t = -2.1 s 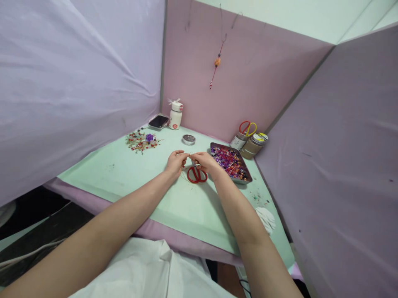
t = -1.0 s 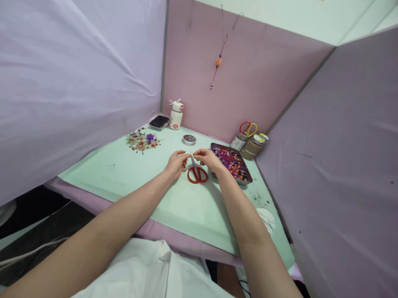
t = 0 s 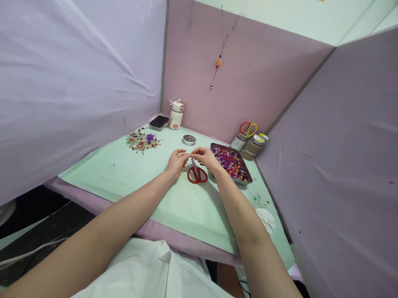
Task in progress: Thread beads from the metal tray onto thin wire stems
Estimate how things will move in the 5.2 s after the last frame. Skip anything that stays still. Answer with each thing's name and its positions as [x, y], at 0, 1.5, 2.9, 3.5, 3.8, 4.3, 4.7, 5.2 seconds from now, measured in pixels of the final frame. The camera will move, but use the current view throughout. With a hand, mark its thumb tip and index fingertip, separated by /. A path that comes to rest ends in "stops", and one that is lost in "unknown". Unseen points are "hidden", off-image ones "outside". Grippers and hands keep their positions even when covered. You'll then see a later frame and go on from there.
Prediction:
left hand: [191, 154]/[185, 151] [193, 155]/[191, 155] [192, 156]/[192, 157] [192, 156]/[192, 157] [194, 156]/[192, 156] [193, 156]/[192, 159] [192, 154]/[191, 157] [193, 154]/[191, 155]

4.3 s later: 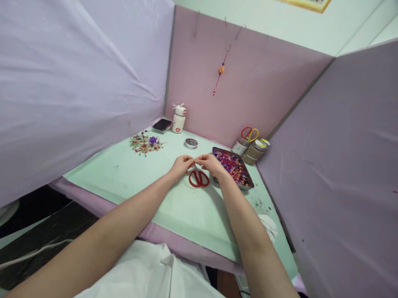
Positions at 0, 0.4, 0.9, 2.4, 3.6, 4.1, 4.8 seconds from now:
left hand: [196, 160]/[195, 162] [195, 157]/[193, 160] [195, 157]/[193, 159] [193, 160]/[193, 160] [191, 161]/[193, 163] [190, 157]/[191, 159] [187, 153]/[188, 154]

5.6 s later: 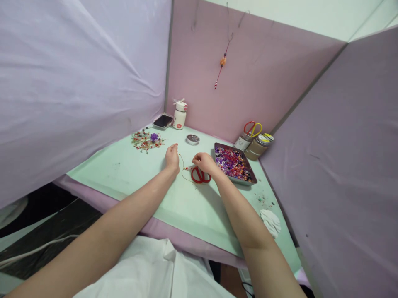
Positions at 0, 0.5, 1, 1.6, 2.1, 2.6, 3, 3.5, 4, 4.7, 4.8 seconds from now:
thin beaded wire stem: [183, 165] [184, 164] [184, 165] [193, 161] [191, 163] [192, 163] [199, 160] stops
left hand: [176, 146]/[178, 144] [176, 147]/[178, 146] [182, 147]/[184, 148] [195, 153]/[195, 154] [195, 157]/[195, 158] [195, 157]/[196, 158] [201, 155]/[203, 153] [203, 156]/[202, 156] [206, 161]/[204, 161] [203, 159]/[201, 161] [204, 159]/[201, 161]
right hand: [194, 161]/[193, 163] [192, 177]/[190, 176] [192, 177]/[191, 178] [199, 162]/[198, 162] [206, 162]/[203, 159] [209, 156]/[208, 153] [203, 157]/[203, 155] [203, 157]/[203, 155] [205, 159]/[205, 157] [227, 158]/[225, 158] [228, 159]/[225, 158]

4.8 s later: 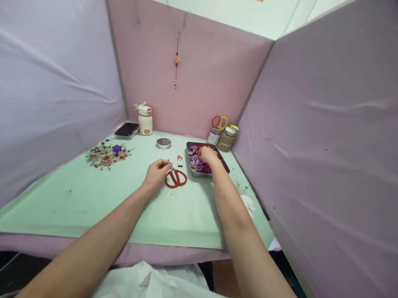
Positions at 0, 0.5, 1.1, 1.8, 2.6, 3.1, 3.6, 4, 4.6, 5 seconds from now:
small red bead: hidden hidden hidden [181, 149] [172, 155] [169, 157] [167, 158] stops
left hand: [173, 164]/[172, 166] [173, 164]/[172, 166] [173, 164]/[172, 166] [165, 158]/[165, 160] stops
right hand: [201, 158]/[199, 157] [198, 159]/[196, 161] [197, 161]/[195, 162] [182, 149]/[180, 148] [174, 155]/[173, 153] [170, 158]/[170, 157] [168, 158]/[168, 157] stops

